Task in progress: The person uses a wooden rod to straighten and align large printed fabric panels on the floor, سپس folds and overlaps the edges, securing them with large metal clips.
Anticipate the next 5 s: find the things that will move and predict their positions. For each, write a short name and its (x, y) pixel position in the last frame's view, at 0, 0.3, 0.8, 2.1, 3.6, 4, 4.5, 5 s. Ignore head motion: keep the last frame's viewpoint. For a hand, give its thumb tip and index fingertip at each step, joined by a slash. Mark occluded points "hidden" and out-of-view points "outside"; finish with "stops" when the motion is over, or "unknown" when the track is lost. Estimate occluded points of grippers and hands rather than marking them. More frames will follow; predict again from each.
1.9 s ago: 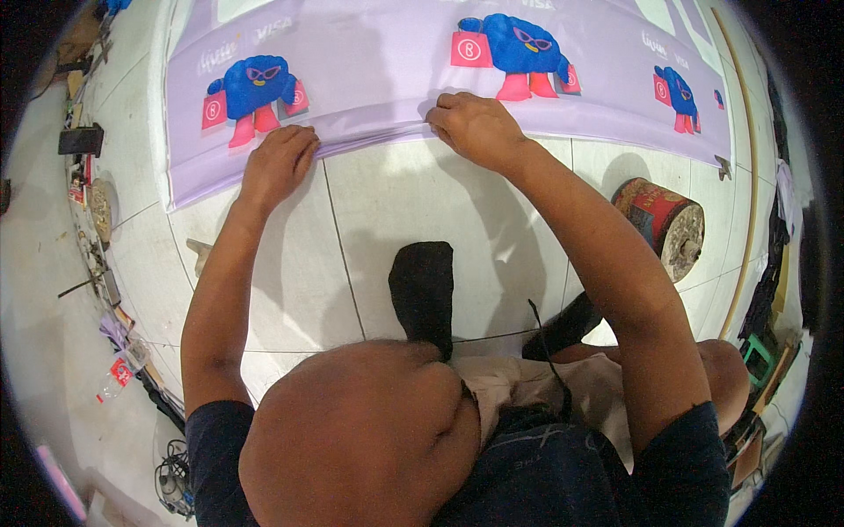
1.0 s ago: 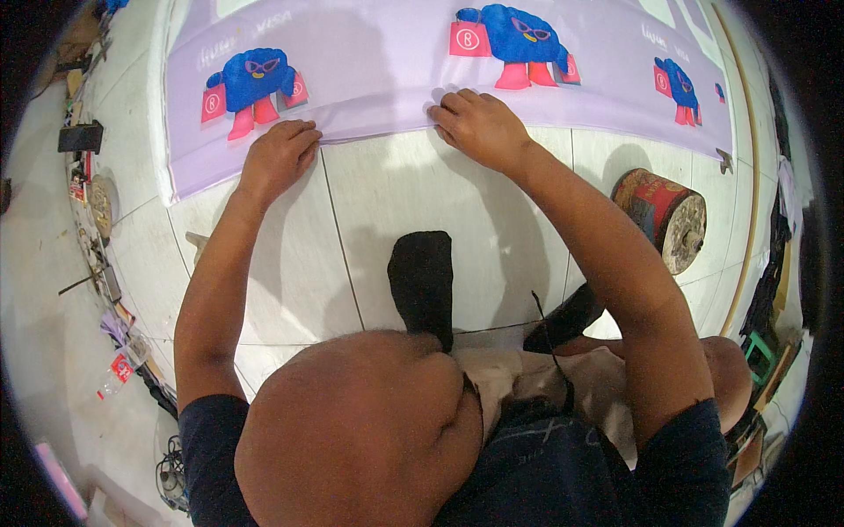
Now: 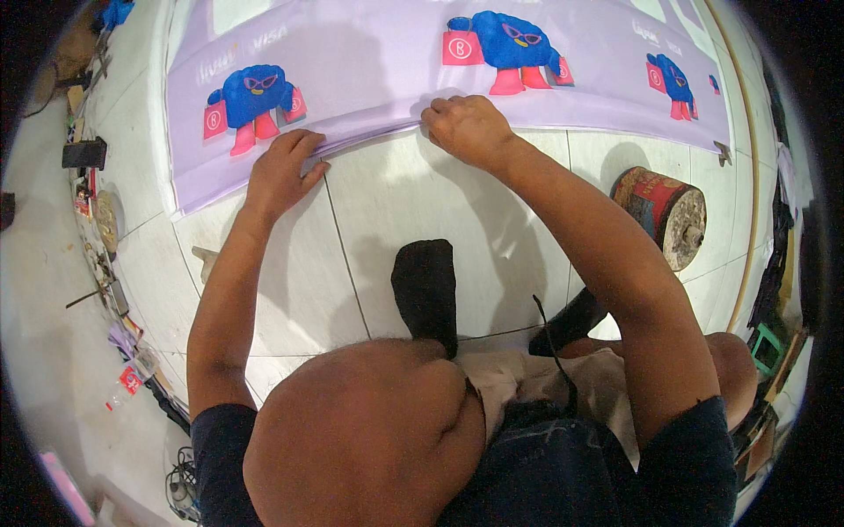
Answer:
purple printed fabric panel: (425, 63) (425, 59) (420, 65) outside outside outside outside outside
left hand: (316, 156)/(317, 140) (302, 162)/(315, 141) (301, 159)/(318, 142) (247, 156)/(265, 155) (185, 207)/(186, 206) (164, 218)/(172, 217) (182, 208)/(178, 215) (175, 206)/(173, 219)
right hand: (439, 128)/(439, 121) (437, 131)/(438, 125) (420, 143)/(411, 130) (424, 137)/(426, 134) (417, 149)/(411, 134) (410, 151)/(403, 134) (416, 154)/(407, 136) (411, 156)/(399, 137)

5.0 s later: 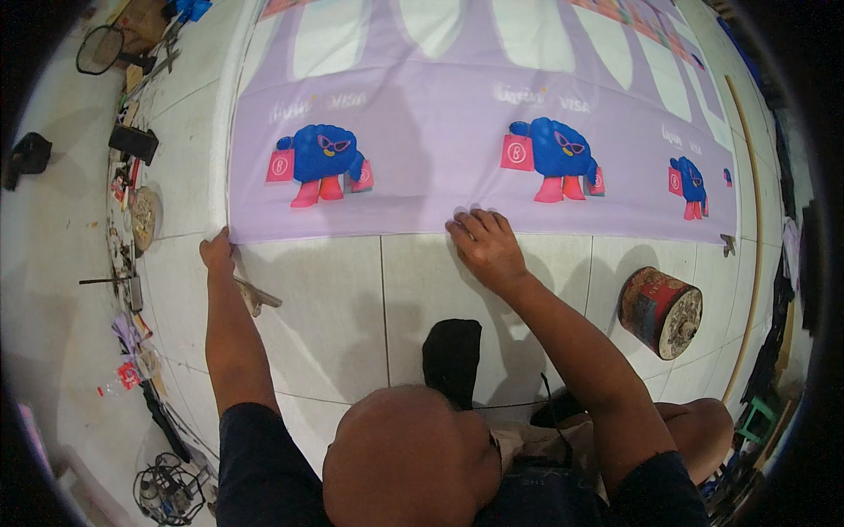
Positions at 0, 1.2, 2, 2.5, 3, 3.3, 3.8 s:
purple printed fabric panel: (468, 95) (470, 88) (423, 91) (408, 86) (496, 77) stops
large metal clip: (256, 298) (256, 298) (256, 298) (256, 298) (271, 284) (303, 266) (294, 239)
left hand: (230, 223)/(224, 233) (240, 229)/(233, 226) (244, 232)/(237, 227) (237, 243)/(224, 242) (273, 300)/(280, 302) (307, 288)/(303, 285) (303, 256)/(296, 269)
right hand: (469, 242)/(462, 224) (469, 244)/(461, 223) (293, 209)/(271, 201) (268, 219)/(260, 217) (271, 217)/(260, 217) (268, 219)/(257, 216) (275, 214)/(260, 214)

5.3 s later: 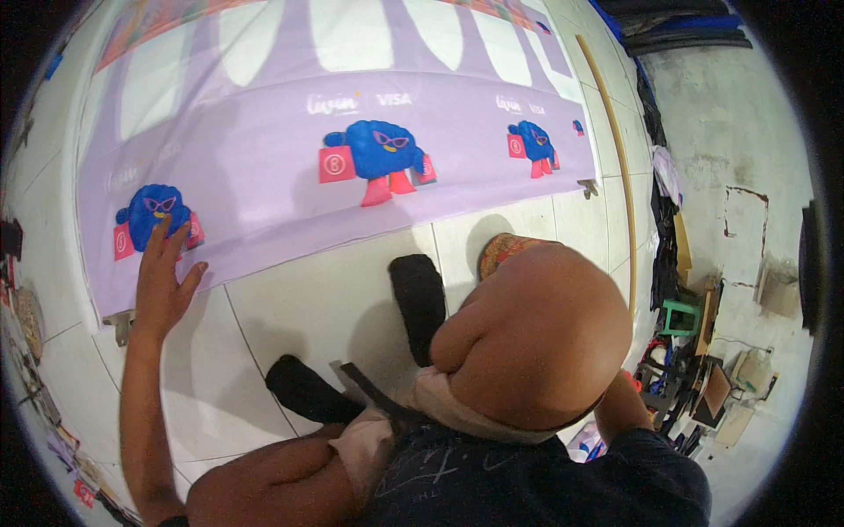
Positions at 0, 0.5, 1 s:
red concrete-filled can: (504, 253) (514, 247) (448, 171)
left hand: (191, 266)/(178, 225) (261, 265)/(267, 217) (273, 278)/(268, 241)
right hand: (565, 284)/(559, 272) (543, 250)/(553, 243) (470, 186)/(483, 171)

